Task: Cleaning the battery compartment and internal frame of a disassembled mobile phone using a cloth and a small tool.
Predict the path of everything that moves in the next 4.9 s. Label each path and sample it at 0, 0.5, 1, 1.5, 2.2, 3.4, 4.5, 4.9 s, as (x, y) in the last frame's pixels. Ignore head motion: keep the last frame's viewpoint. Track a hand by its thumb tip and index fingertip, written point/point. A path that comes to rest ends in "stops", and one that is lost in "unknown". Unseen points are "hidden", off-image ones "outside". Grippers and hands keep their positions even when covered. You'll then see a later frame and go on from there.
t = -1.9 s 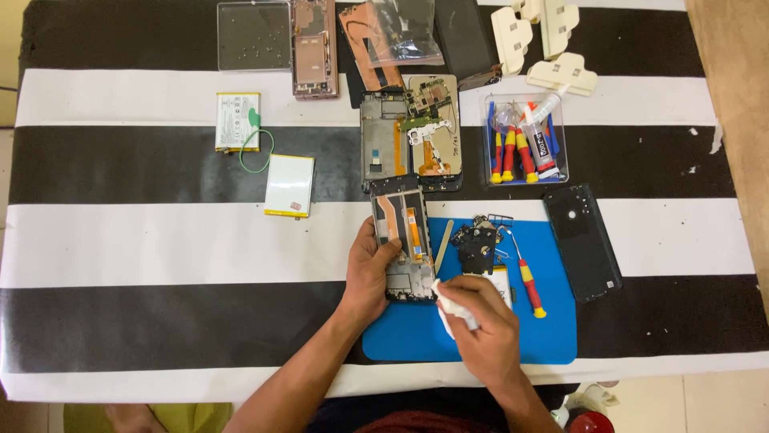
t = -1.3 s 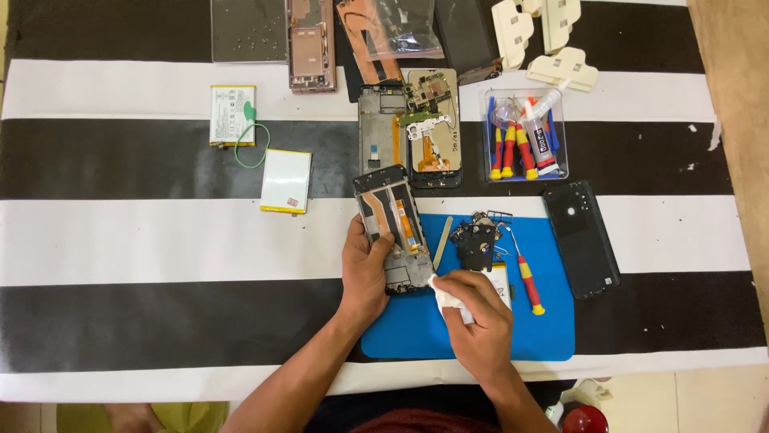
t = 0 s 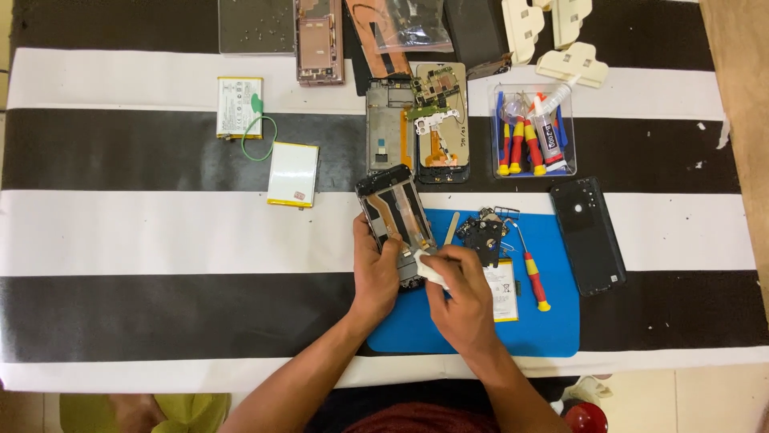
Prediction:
white cleaning cloth: (430, 269) (449, 282) (445, 277) (440, 272) (434, 274) (473, 263) (426, 266) (429, 264)
left hand: (393, 235)/(386, 211) (400, 235)/(388, 198) (411, 244)/(410, 202) (394, 222)/(413, 203) (396, 230)/(416, 203) (397, 230)/(421, 208) stops
right hand: (432, 267)/(422, 257) (440, 282)/(439, 261) (445, 276)/(441, 258) (441, 273)/(436, 255) (431, 276)/(430, 256) (464, 260)/(463, 238) (427, 279)/(425, 261) (436, 270)/(431, 255)

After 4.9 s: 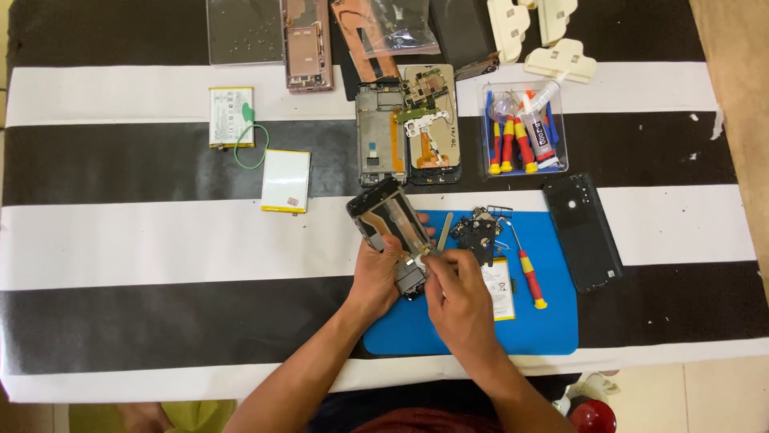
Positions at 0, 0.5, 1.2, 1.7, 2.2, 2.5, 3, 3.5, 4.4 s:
white cleaning cloth: (424, 265) (461, 273) (454, 280) (456, 280) (442, 281) (440, 274) (444, 280) (434, 288) (435, 293)
left hand: (390, 235)/(414, 214) (383, 231)/(414, 214) (381, 226)/(405, 207) (368, 221)/(405, 204) (359, 227)/(396, 204) (363, 228)/(392, 204) (380, 232)/(406, 210) (380, 234)/(409, 210) (377, 227)/(403, 209)
right hand: (431, 270)/(425, 256) (451, 269)/(456, 256) (448, 273)/(439, 260) (446, 274)/(443, 258) (438, 282)/(433, 269) (440, 278)/(434, 266) (439, 281)/(437, 267) (428, 287)/(427, 274) (426, 295)/(426, 281)

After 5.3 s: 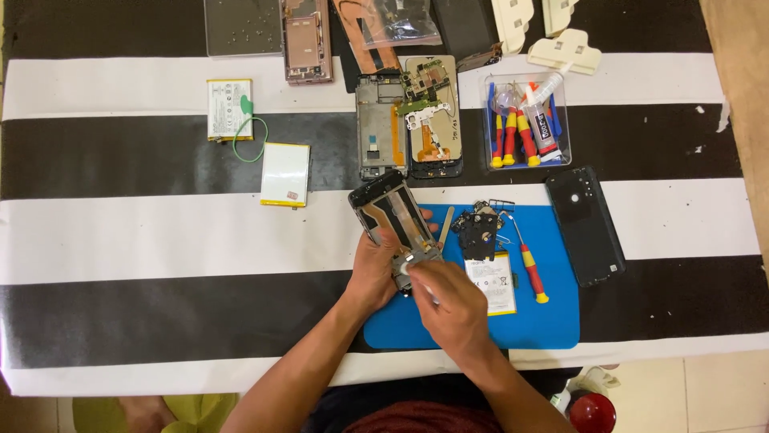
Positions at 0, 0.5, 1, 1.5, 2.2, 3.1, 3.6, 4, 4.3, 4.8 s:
black phone frame with copper flex cables: (394, 231) (390, 231) (389, 231) (389, 229) (412, 241) (416, 245) (424, 252) (422, 253) (422, 251) (409, 249)
white cleaning cloth: (429, 292) (433, 281) (428, 259) (421, 265) (490, 226) (509, 248) (527, 269) (616, 265) (656, 236) (657, 202)
left hand: (386, 230)/(420, 210) (378, 231)/(419, 212) (378, 227)/(410, 207) (378, 226)/(408, 204) (432, 238)/(428, 231) (438, 241)/(437, 226) (424, 243)/(419, 208) (424, 243)/(423, 216) (421, 241)/(423, 224) (406, 236)/(410, 214)
right hand: (411, 276)/(409, 269) (418, 277)/(423, 264) (424, 275)/(420, 260) (427, 278)/(417, 267) (482, 216)/(473, 207) (505, 235)/(502, 222) (527, 255)/(533, 233) (633, 231)/(654, 215) (680, 208)/(690, 192) (662, 190)/(662, 179)

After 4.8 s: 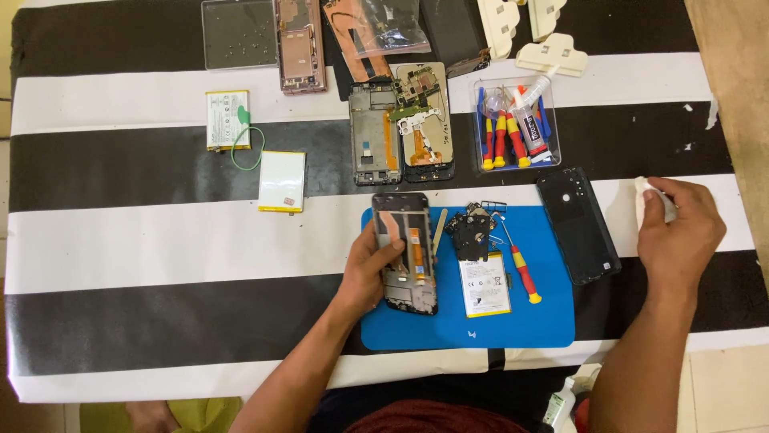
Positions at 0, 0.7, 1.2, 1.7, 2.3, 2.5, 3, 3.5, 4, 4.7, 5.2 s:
black phone frame with copper flex cables: (405, 253) (395, 262) (381, 267) (384, 274) (391, 282) (390, 283) (390, 283) (392, 283) (391, 284) (391, 285) (383, 288)
red and yellow screwdriver: (520, 263) (520, 263) (532, 264) (548, 252) (492, 218) (498, 216) (535, 267) (562, 307) (569, 278) (529, 284) (449, 273)
black phone circuit board: (470, 233) (470, 233) (470, 233) (470, 233) (468, 234) (472, 236) (493, 252) (524, 269) (528, 266) (494, 280) (498, 280)
left hand: (401, 239)/(405, 218) (392, 251)/(395, 228) (375, 258)/(375, 227) (375, 262)/(379, 235) (387, 269)/(386, 238) (387, 269)/(385, 237) (387, 271)/(384, 238) (386, 272)/(386, 242) (389, 273)/(388, 241) (386, 272)/(387, 241) (377, 274)/(378, 244)
right hand: (654, 191)/(653, 179) (529, 276)/(535, 262) (535, 275)/(546, 267) (569, 233)/(559, 237) (473, 242)/(478, 198) (478, 246)/(481, 207) (514, 263)/(514, 262) (541, 279)/(544, 291) (535, 275)/(559, 257) (500, 285)/(508, 258) (432, 263)/(442, 263)

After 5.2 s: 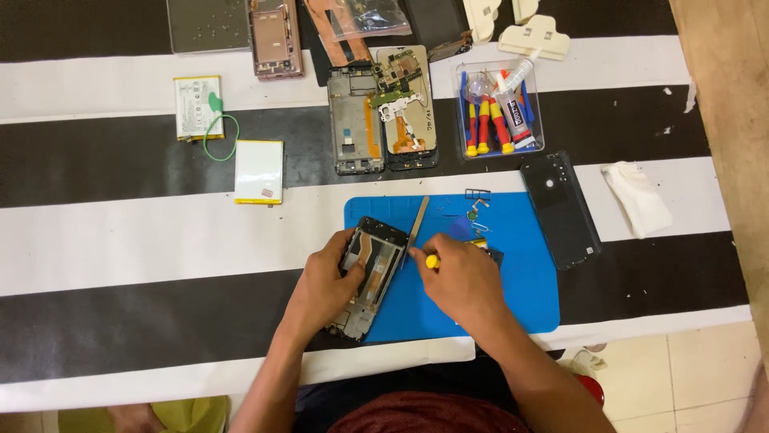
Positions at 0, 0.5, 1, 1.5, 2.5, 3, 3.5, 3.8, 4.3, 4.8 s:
black phone frame with copper flex cables: (367, 279) (363, 280) (365, 280) (383, 278) (384, 291) (385, 292) (391, 282) stops
red and yellow screwdriver: (433, 261) (423, 241) (438, 241) (451, 297) (457, 204) (431, 217) (436, 215) (434, 217) (441, 212) (442, 215)
metal tweezers: (415, 232) (409, 229) (417, 232) (432, 284) stops
left hand: (359, 265)/(360, 234) (357, 269)/(357, 238) (359, 267)/(360, 237) (374, 263)/(372, 226) (387, 246)/(386, 226) (391, 248)/(385, 230) (387, 240)/(378, 223) stops
right hand: (415, 252)/(426, 252) (407, 231)/(423, 238) (419, 235)/(426, 237) (431, 290)/(443, 298) (454, 207)/(473, 171) (427, 229)/(431, 186) (430, 221)/(454, 191) (425, 222)/(448, 194) (426, 219)/(457, 189) (427, 217)/(460, 190)

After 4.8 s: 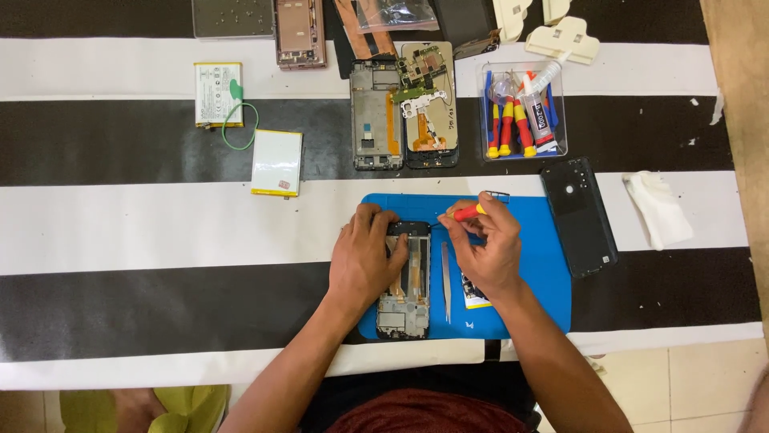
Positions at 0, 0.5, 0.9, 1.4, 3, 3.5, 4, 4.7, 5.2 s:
red and yellow screwdriver: (461, 215) (447, 221) (438, 223) (445, 218) (450, 213) (451, 221) (444, 229) (443, 221) (445, 220)
right hand: (445, 217)/(482, 192) (437, 227)/(462, 205) (429, 232)/(435, 210) (441, 223)/(448, 203) (447, 228)/(455, 207) (446, 234)/(452, 209) (443, 229)/(448, 218) (441, 224)/(442, 209) (447, 222)/(448, 207)

